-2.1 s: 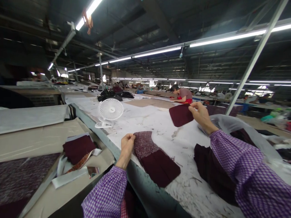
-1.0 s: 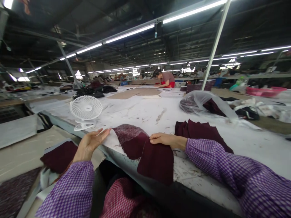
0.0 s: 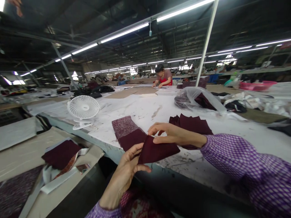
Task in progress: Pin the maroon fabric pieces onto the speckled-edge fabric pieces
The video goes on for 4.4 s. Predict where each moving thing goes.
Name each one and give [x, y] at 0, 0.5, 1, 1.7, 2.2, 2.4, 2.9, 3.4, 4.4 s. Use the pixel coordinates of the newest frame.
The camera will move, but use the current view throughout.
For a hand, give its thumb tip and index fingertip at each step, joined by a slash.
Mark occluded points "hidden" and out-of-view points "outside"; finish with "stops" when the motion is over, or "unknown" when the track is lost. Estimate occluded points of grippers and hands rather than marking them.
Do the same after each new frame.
maroon fabric piece: [157, 151] [171, 176] [165, 163] [161, 153] [143, 147] [142, 155] [154, 140] [158, 151] [160, 156]
left hand: [147, 154]/[147, 144] [144, 143]/[143, 137] [134, 154]/[144, 148] [142, 161]/[150, 159] [136, 145]/[132, 142] [137, 148]/[138, 143] [121, 140]/[129, 129] [153, 137]/[152, 133] [153, 139]/[156, 138]
right hand: [153, 140]/[149, 139] [168, 153]/[168, 155] [153, 154]/[152, 155] [146, 190]/[145, 183] [152, 213]/[144, 215] [150, 160]/[140, 139] [159, 129]/[154, 117] [161, 140]/[156, 130] [162, 135]/[160, 137]

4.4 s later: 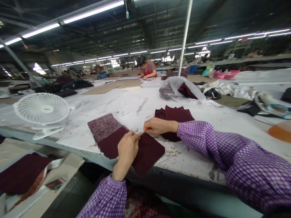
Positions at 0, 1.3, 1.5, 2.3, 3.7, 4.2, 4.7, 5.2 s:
maroon fabric piece: [147, 153] [145, 155] [145, 154] [143, 155] [173, 126] hidden hidden hidden
maroon fabric piece: hidden hidden hidden [115, 139] [119, 141] [118, 138] [55, 145] [128, 150]
left hand: [138, 137]/[142, 135] [129, 143]/[133, 144] [129, 144]/[133, 144] [122, 147]/[125, 145] [109, 142]/[112, 144] [111, 135]/[113, 141] [42, 152]/[40, 153] [128, 166]/[133, 156]
right hand: [148, 131]/[146, 133] [150, 135]/[141, 139] [151, 136]/[138, 140] [144, 136]/[129, 143] [153, 114]/[150, 112] [118, 127]/[116, 127] [120, 142]/[118, 139] [133, 131]/[136, 147]

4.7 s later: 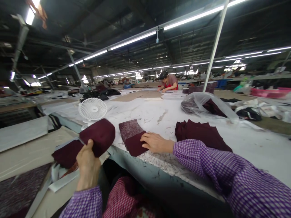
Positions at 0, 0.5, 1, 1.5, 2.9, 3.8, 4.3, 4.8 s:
maroon fabric piece: [98, 136] [151, 153] [161, 165] [163, 160] stops
left hand: [90, 140]/[89, 140] [150, 167]/[155, 159] [155, 145]/[155, 140] [156, 143]/[159, 142] [151, 146]/[153, 148] [140, 151]/[143, 151] [139, 150]/[142, 152] [151, 150]/[146, 146]
right hand: [142, 145]/[140, 142] [157, 137]/[156, 153] [162, 152]/[153, 138] [164, 139]/[161, 140] [164, 144]/[157, 145] [160, 146]/[148, 149] [156, 146]/[143, 152] [156, 151]/[155, 145]

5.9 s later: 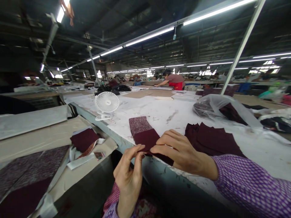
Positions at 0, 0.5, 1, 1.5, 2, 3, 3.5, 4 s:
maroon fabric piece: [157, 154] [165, 168] [163, 168] [166, 170] [154, 159] [154, 161] [155, 169] [211, 151]
left hand: [141, 153]/[141, 148] [155, 157]/[154, 164] [150, 159]/[150, 159] [149, 159]/[149, 160] [137, 161]/[138, 159] [143, 159]/[145, 161] [154, 166]/[151, 165] [146, 159]/[143, 159]
right hand: [158, 153]/[153, 152] [155, 151]/[158, 152] [154, 158]/[158, 158] [154, 154]/[158, 156] [161, 163]/[157, 168] [152, 175]/[149, 155] [156, 169]/[153, 160] [202, 128]/[201, 132]

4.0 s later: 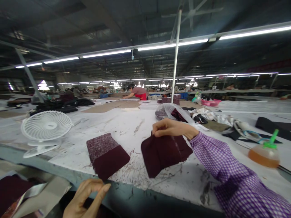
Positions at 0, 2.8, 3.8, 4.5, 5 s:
maroon fabric piece: hidden [132, 178] [138, 176] stops
right hand: [154, 136]/[155, 139] [129, 174]/[122, 163] [138, 151]/[136, 153] [141, 151]/[138, 153] [139, 151]/[133, 154]

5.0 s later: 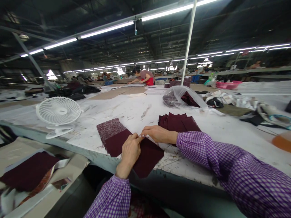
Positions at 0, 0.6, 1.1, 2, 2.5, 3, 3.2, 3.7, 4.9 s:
maroon fabric piece: [148, 157] [147, 158] [140, 160] [140, 160] [139, 161] [139, 162] [138, 162] [138, 164] [184, 128]
left hand: [139, 140]/[145, 138] [138, 142]/[143, 142] [130, 147]/[133, 148] [127, 150]/[129, 149] [123, 151]/[125, 153] [121, 152]/[123, 152] [122, 152]/[124, 155] [116, 151]/[120, 149] [121, 141]/[123, 143]
right hand: [148, 135]/[142, 137] [149, 138]/[143, 140] [149, 141]/[139, 143] [143, 142]/[131, 146] [144, 142]/[130, 146] [143, 143]/[129, 148] [142, 143]/[129, 149] [138, 144]/[124, 151] [164, 109]/[161, 109]

